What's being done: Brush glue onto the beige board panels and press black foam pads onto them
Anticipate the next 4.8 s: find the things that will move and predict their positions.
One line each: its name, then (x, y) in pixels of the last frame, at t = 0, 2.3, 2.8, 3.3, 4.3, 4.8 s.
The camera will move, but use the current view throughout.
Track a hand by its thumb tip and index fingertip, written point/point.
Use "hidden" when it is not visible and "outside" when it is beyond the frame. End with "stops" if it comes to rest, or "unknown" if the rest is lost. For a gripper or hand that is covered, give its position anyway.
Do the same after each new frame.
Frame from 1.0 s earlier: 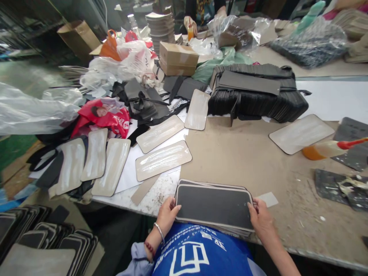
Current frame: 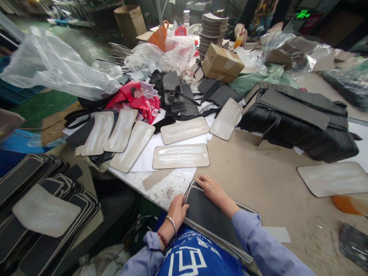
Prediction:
beige panel with black pad attached: (214, 218) hidden hidden (227, 221) stops
stack of black-padded panels: (213, 225) hidden hidden (224, 225) stops
black foam pad: (293, 109) (302, 105) (303, 105) (344, 140) (279, 233) (254, 178)
right hand: (201, 185)/(194, 183) (301, 116)/(299, 116) (308, 116)/(302, 116) (358, 154)/(336, 154) (315, 247)/(308, 248) (275, 175)/(278, 177)

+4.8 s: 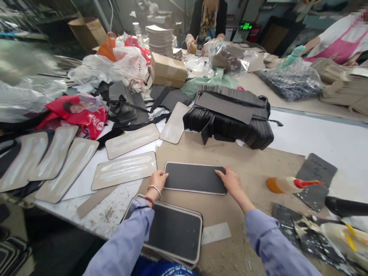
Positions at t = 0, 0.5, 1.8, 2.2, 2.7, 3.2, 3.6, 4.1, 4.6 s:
glued beige board panel: (195, 179) (195, 179) (195, 179) (195, 179) (195, 179) (195, 179) (200, 181) (179, 222) (179, 222)
black foam pad: (195, 178) (198, 182) (199, 181) (204, 181) (196, 184) (202, 181) (203, 179) (179, 222) (179, 222)
left hand: (167, 174)/(166, 177) (167, 173)/(166, 177) (167, 173)/(164, 176) (184, 178)/(183, 169) (189, 182)/(189, 168) (178, 174)/(176, 163) (163, 176)/(165, 175) (112, 212)/(118, 209) (89, 188)/(93, 186)
right hand: (217, 171)/(222, 172) (219, 171)/(222, 173) (220, 172)/(224, 176) (219, 172)/(224, 177) (215, 169)/(220, 162) (222, 173)/(225, 168) (222, 176)/(223, 182) (199, 216)/(205, 215) (152, 169)/(154, 170)

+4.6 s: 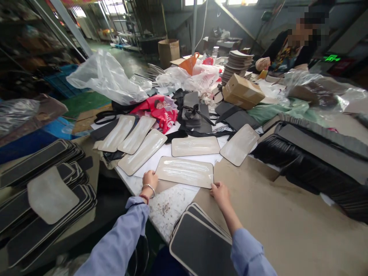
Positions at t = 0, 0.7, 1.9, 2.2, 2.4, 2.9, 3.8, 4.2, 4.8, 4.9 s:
glued beige board panel: (185, 172) (265, 217) (277, 224) stops
black foam pad: (325, 153) (325, 153) (298, 214) (294, 246) (279, 239) (244, 209) (266, 219) (297, 252) (364, 261) (345, 255)
left hand: (155, 176)/(157, 175) (218, 200)/(219, 199) (264, 207)/(256, 197) (282, 238)/(279, 233) (241, 220)/(242, 216) (218, 210)/(222, 205) (247, 195)/(245, 207) (272, 214)/(267, 222) outside/(358, 231) outside/(352, 222)
right hand: (211, 184)/(211, 185) (319, 244)/(317, 251) (330, 233)/(322, 231) (300, 235)/(283, 235) (285, 221)/(275, 206) (240, 206)/(232, 195) (292, 243)/(265, 219) (296, 256)/(292, 225) outside outside

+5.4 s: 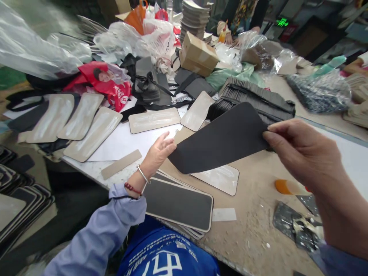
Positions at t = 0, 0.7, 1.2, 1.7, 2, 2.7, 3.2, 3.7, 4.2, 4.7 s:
black foam pad: (220, 140) (208, 181) (209, 169) (209, 169) (209, 170) (209, 171) (210, 170) (211, 172) (207, 170) (207, 171)
left hand: (176, 143)/(172, 132) (178, 173)/(177, 174) (187, 151)/(186, 155) (188, 152)/(185, 155) (188, 152)/(185, 155) (187, 153)/(184, 155) (196, 158)/(196, 150) (196, 161)/(196, 151) (201, 165)/(201, 153) (210, 176)/(209, 161)
right hand: (265, 134)/(266, 136) (243, 185)/(242, 189) (235, 186)/(235, 190) (235, 187)/(234, 191) (235, 187)/(234, 191) (235, 187)/(234, 191) (235, 187)/(234, 190) (241, 183)/(243, 185) (220, 169)/(227, 160) (220, 169)/(226, 160)

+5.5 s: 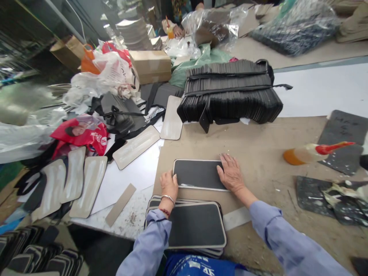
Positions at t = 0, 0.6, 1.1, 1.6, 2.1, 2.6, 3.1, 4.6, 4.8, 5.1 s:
glued beige board panel: (200, 174) (200, 174) (200, 174) (200, 174) (208, 175) (206, 179) (141, 180) (123, 185) stops
black foam pad: (200, 174) (211, 175) (209, 176) (207, 174) (208, 175) (206, 178) (142, 180) (123, 185) stops
glued beige board panel: (136, 147) (136, 147) (136, 147) (136, 147) (136, 147) (136, 147) (136, 147) hidden (126, 147) (108, 148)
left hand: (173, 175)/(173, 171) (179, 175)/(173, 172) (176, 176)/(173, 172) (178, 176)/(174, 173) (177, 175)/(173, 174) (172, 178)/(170, 180) (120, 190)/(119, 193) unknown
right hand: (219, 166)/(220, 156) (185, 180)/(186, 178) (177, 184)/(180, 178) (199, 180)/(190, 180) (245, 175)/(241, 174) (235, 170)/(238, 175) (171, 162)/(177, 166) (186, 163)/(187, 168) (183, 161)/(186, 166) (184, 160)/(187, 165)

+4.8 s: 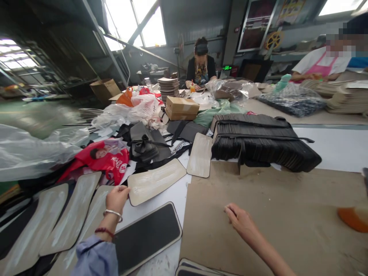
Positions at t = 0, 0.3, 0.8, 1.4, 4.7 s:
stack of black-padded panels: (204, 270) (204, 270) (204, 270) outside (167, 227)
glued beige board panel: outside outside outside outside (189, 214)
black foam pad: outside outside outside outside (189, 214)
glued beige board panel: (156, 181) (165, 185) (273, 200) (250, 224) hidden
left hand: (131, 186)/(128, 187) (162, 180)/(158, 180) (237, 188)/(232, 186) outside (127, 239)/(133, 235)
right hand: (226, 209)/(227, 217) (230, 208)/(230, 216) (336, 245)/(327, 245) outside (211, 195)/(212, 198)

